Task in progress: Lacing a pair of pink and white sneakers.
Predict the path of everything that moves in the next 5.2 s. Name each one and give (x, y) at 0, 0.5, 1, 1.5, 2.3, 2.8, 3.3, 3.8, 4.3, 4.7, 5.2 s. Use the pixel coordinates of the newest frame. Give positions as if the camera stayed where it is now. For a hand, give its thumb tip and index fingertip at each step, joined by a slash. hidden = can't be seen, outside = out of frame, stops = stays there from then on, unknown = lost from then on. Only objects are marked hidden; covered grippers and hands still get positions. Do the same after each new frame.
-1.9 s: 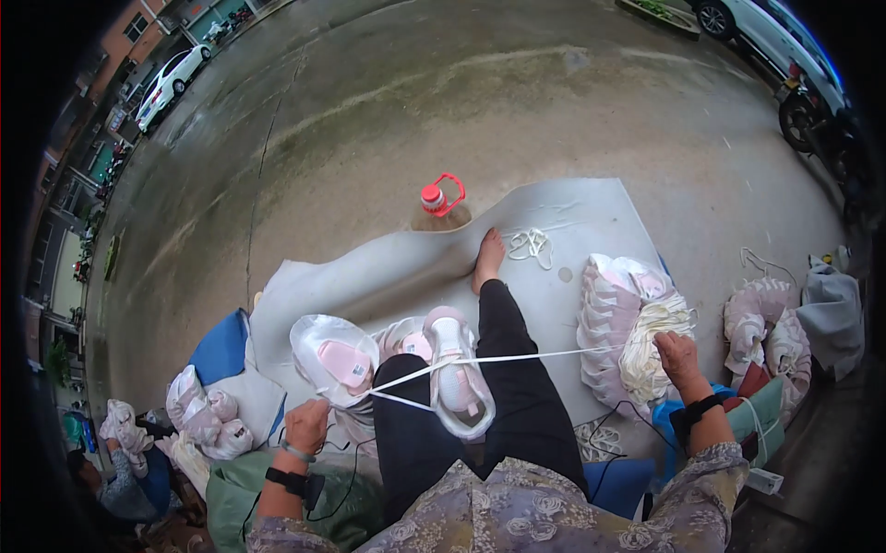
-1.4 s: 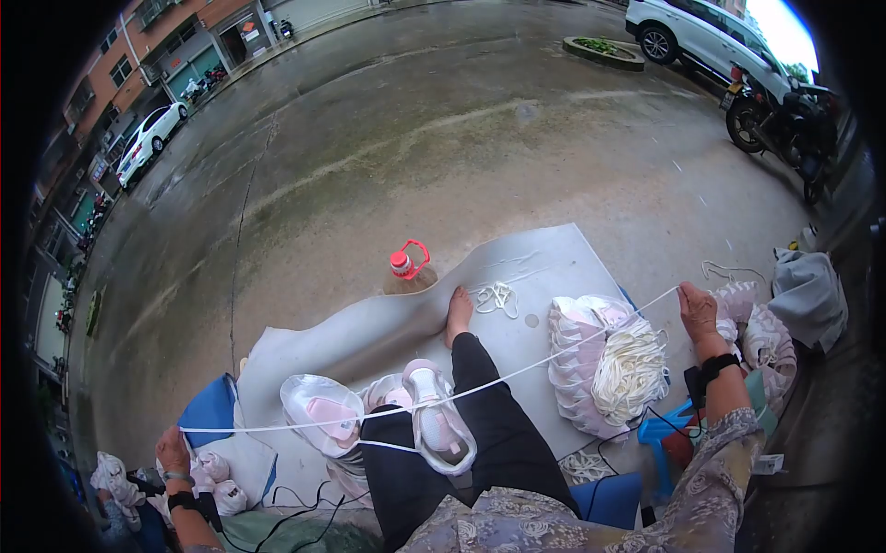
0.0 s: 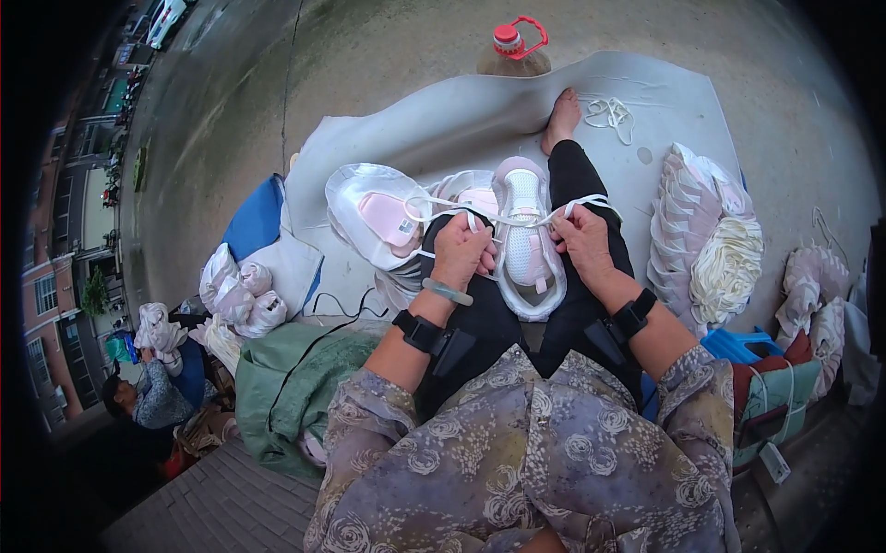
white flat shoelace: (523, 221) (520, 218) (524, 220) (521, 216) (530, 222) (526, 221) (522, 219) (523, 220) (544, 217) stops
left hand: (490, 228)/(487, 231) (487, 219)/(487, 214) (496, 217)/(493, 209) (519, 244)/(497, 218) (510, 244)/(509, 228) (480, 216)/(470, 199) (475, 192)/(487, 200) (501, 195)/(508, 212) (536, 237)/(533, 229) stops
right hand: (556, 218)/(554, 221) (540, 222)/(549, 221) (544, 226)/(560, 234) (539, 230)/(538, 222) (610, 255)/(616, 261) (669, 302)/(670, 284) (571, 254)/(566, 233) (661, 288)/(661, 286) (551, 260)/(563, 225) (551, 253)/(559, 233) (558, 249)/(564, 229)

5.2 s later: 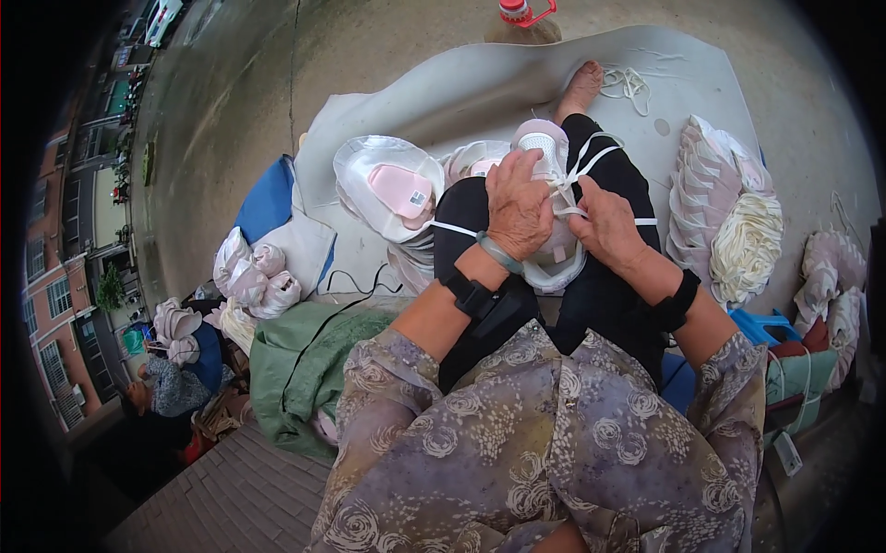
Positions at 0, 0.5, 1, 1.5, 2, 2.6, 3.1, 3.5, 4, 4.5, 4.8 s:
white flat shoelace: (565, 185) (538, 190) (540, 189) (537, 193) (538, 191) stops
left hand: (548, 206)/(546, 198) (337, 312)/(334, 309) (514, 220)/(511, 208) (450, 237)/(449, 235) (366, 249)/(365, 249) (407, 237)/(409, 249) (511, 170)/(517, 186) (497, 184)/(502, 197) (505, 201)/(502, 202) (502, 193)/(499, 189) (506, 195)/(502, 191)
right hand: (576, 218)/(582, 198) (553, 205)/(577, 165) (558, 212)/(573, 175) (563, 223)/(572, 198) (750, 232)/(750, 222) (674, 220)/(668, 230) (577, 193)/(574, 191) (579, 195)/(578, 190) (573, 204)/(574, 200) (565, 229)/(591, 217) (569, 235)/(592, 218)

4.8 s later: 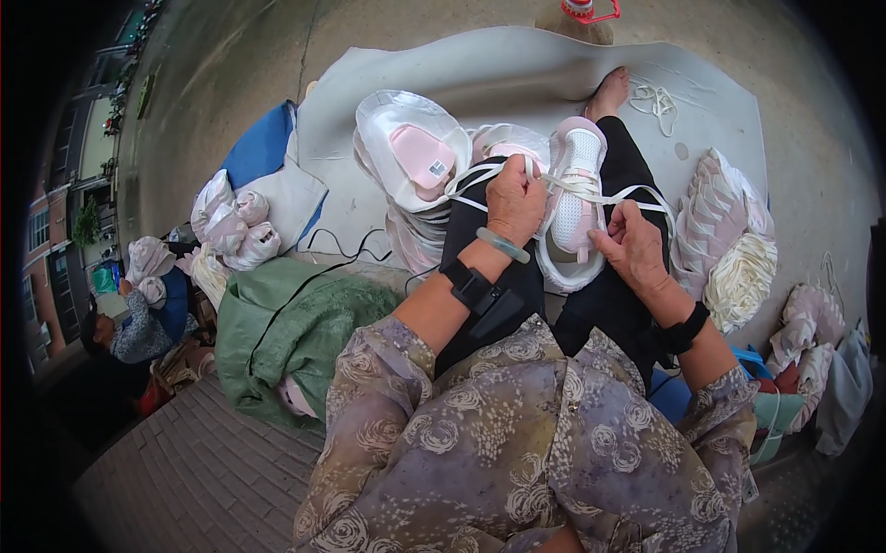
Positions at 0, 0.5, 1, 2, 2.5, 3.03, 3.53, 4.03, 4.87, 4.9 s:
left hand: (536, 182)/(533, 177) (551, 184)/(537, 169) (552, 217)/(547, 198) (551, 211)/(552, 193) (553, 179)/(551, 174) (564, 184)/(559, 184) (566, 190)/(557, 188) (551, 211)/(542, 205) (572, 243)/(569, 238) (568, 244)/(566, 238)
right hand: (592, 236)/(617, 224) (606, 237)/(625, 226) (564, 207)/(568, 202) (700, 333)/(704, 332) (618, 244)/(622, 220) (618, 237)/(621, 230) (673, 292)/(680, 283) (590, 232)/(607, 204) (604, 227)/(613, 202) (605, 227)/(614, 202)

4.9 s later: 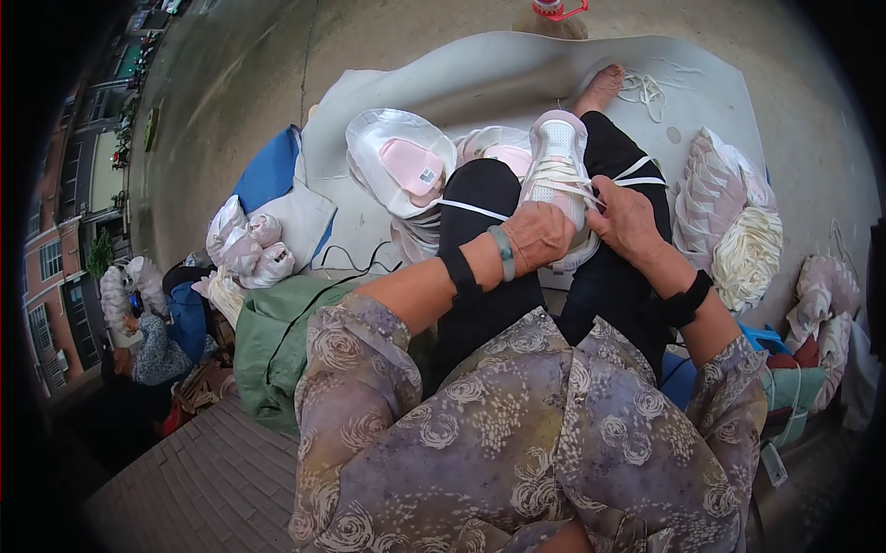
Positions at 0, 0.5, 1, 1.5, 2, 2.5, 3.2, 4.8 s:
white flat shoelace: (561, 178) (563, 182) (585, 183) (585, 182) (562, 184) (558, 180) (558, 178) (553, 175)
left hand: (558, 234)/(554, 228) (552, 240)/(551, 234) (578, 198)/(570, 196) (579, 193)/(571, 193) (454, 206)/(452, 208) (444, 206)/(443, 192) (532, 201)/(527, 194) (483, 196)/(507, 185)
right hand: (593, 214)/(598, 188) (592, 222)/(598, 192) (590, 217)/(593, 195) (592, 212)/(592, 197) (590, 216)/(598, 192) (593, 211)/(600, 188) (599, 176)/(591, 177) (572, 175)/(570, 164)

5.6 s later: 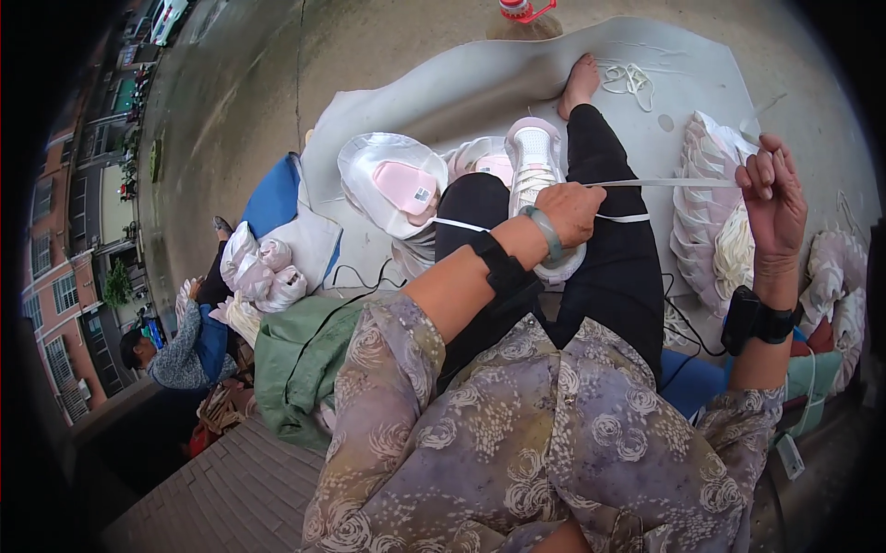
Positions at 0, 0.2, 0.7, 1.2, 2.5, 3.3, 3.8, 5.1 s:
pink and white sneaker: (539, 191) (537, 190) (537, 208) (523, 209) (543, 202) stops
white flat shoelace: (537, 180) (537, 179) (533, 190) (521, 190) (542, 181) (548, 177) (546, 178) (540, 183)
left hand: (587, 210)/(592, 201) (592, 203)/(601, 192) (249, 177)/(253, 157) (211, 203)/(210, 197) (529, 206)/(526, 203) (536, 198)/(537, 192) (538, 203)/(533, 197) (516, 202)/(499, 202)
right hand: (778, 157)/(758, 131) (784, 171)/(767, 145) (828, 210)/(820, 183) (831, 210)/(826, 194) (569, 217)/(564, 200) (566, 205)/(563, 196) (566, 206)/(562, 198) (587, 207)/(592, 203)

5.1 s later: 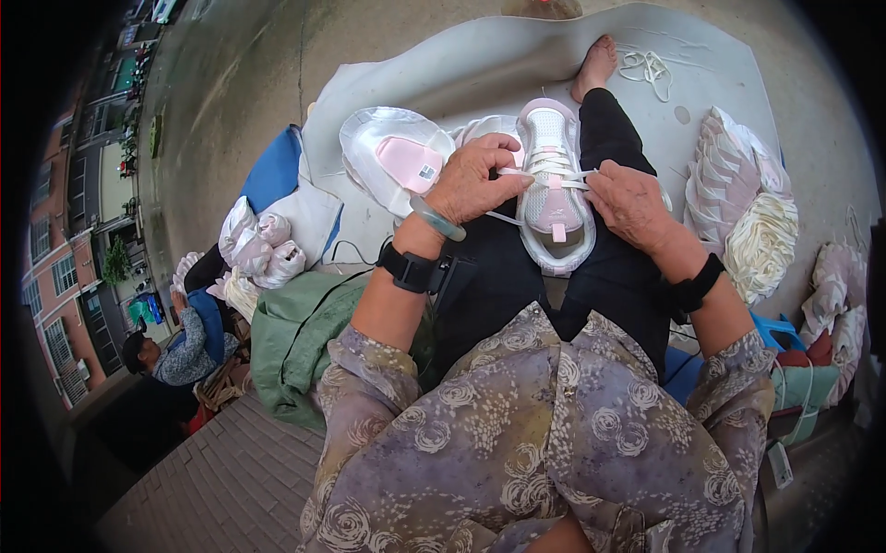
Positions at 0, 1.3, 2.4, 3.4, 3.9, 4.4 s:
left hand: (526, 186)/(508, 184) (533, 207)/(528, 191) (549, 235)/(544, 234) (548, 237)/(542, 238) (548, 243)/(544, 242) (538, 204)/(537, 194)
right hand: (600, 196)/(606, 191) (576, 222)/(571, 217) (576, 202)/(573, 194) (569, 197)/(572, 193) (558, 195)/(562, 192) (574, 196)/(579, 190)

